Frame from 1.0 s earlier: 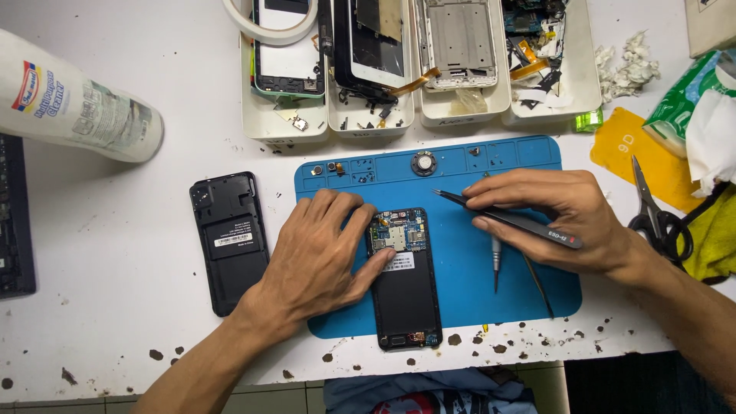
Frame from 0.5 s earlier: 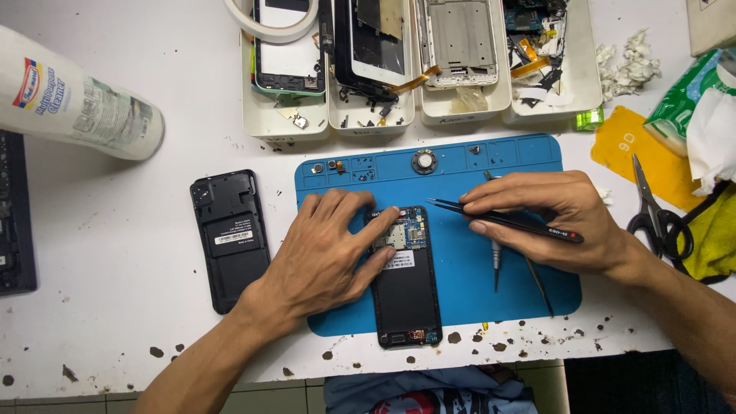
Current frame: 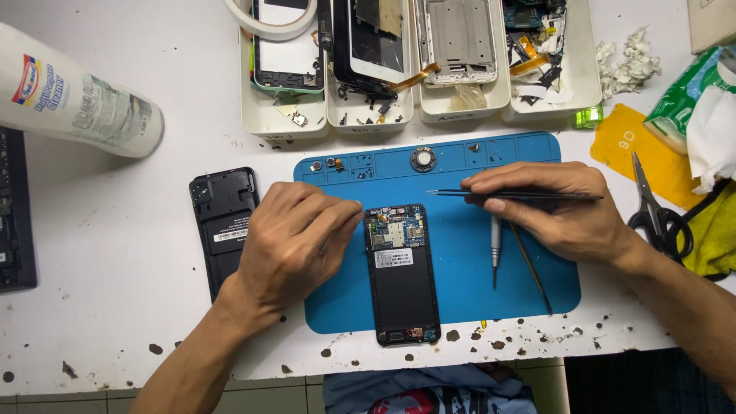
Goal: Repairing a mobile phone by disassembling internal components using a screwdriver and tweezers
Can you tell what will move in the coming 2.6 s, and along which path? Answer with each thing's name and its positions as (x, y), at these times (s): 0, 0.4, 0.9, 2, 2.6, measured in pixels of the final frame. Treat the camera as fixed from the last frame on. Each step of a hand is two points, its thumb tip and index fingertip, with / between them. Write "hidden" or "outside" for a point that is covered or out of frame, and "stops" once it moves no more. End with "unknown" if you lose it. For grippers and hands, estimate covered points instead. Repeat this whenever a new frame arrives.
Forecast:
black tweezers: (516, 194) (529, 185) (533, 175) (511, 200) (503, 205)
left hand: (363, 210)/(352, 212) (350, 205)/(331, 219) (343, 198)/(336, 194) (381, 249)/(372, 206) (381, 248)/(372, 213)
right hand: (487, 213)/(474, 189) (500, 198)/(487, 186) (501, 197)/(494, 185) (479, 220)/(470, 204) (471, 224)/(464, 210)

